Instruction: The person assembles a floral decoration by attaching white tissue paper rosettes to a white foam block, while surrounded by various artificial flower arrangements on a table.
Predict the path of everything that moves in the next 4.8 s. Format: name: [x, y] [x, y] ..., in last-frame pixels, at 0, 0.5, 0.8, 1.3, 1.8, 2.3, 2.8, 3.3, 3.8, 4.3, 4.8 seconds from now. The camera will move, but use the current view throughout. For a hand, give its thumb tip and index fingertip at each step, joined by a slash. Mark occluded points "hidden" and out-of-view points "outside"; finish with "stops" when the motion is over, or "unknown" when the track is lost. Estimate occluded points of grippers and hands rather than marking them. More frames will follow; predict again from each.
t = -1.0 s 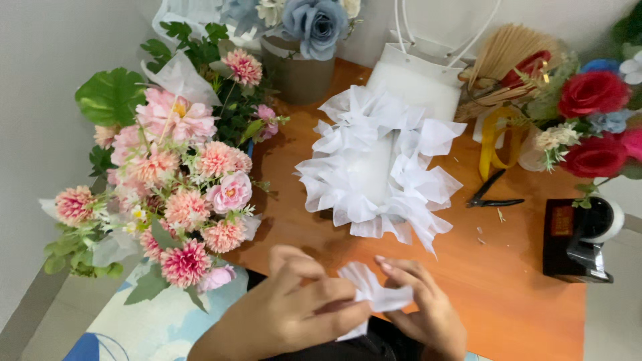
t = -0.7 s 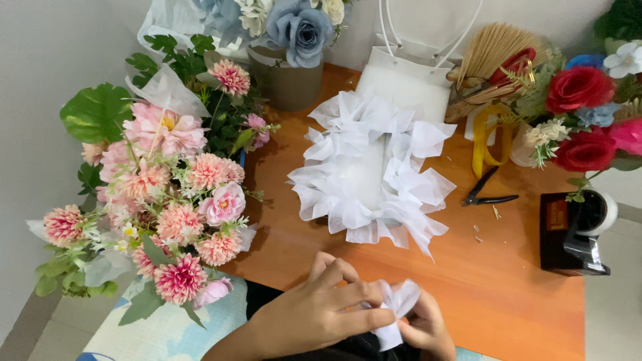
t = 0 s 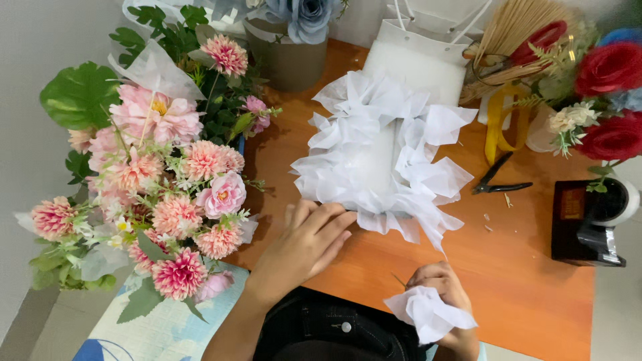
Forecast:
white tissue rosette on a wooden skewer: [426, 311] [395, 310] [387, 294] [378, 260] [377, 252] [361, 239] [355, 220] [346, 216] [352, 213] [365, 205] [368, 206]
left hand: [346, 235]/[349, 219] [335, 229]/[361, 208] [333, 217]/[374, 198] [328, 215]/[364, 186] [328, 213]/[341, 206] [334, 216]/[339, 210] [332, 209]/[336, 204] [335, 212]/[335, 210] [328, 211]/[332, 204] [336, 225]/[351, 213] [337, 224]/[347, 199]
right hand: [421, 310]/[417, 298] [384, 297]/[385, 287] [386, 275]/[383, 266] [388, 237]/[380, 232] [392, 229]/[378, 219] [374, 221]/[356, 209] [375, 219]/[363, 203] [374, 199]/[360, 204] [383, 204]/[370, 202] [397, 208]/[381, 203] [400, 227]/[379, 212]

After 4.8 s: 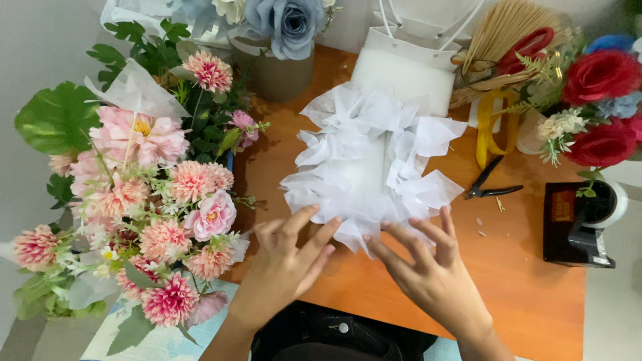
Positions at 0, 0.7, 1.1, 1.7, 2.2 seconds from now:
white tissue rosette on a wooden skewer: [357, 227] [366, 216] [375, 227] [355, 219] [349, 213]
left hand: [326, 244]/[336, 221] [380, 247]/[393, 214] [372, 264]/[402, 252] [345, 255]/[358, 241] [339, 233]/[338, 232]
right hand: [391, 246]/[369, 233] [419, 301]/[410, 296] [426, 300]/[419, 294] [383, 233]/[385, 221] [407, 236]/[398, 240]

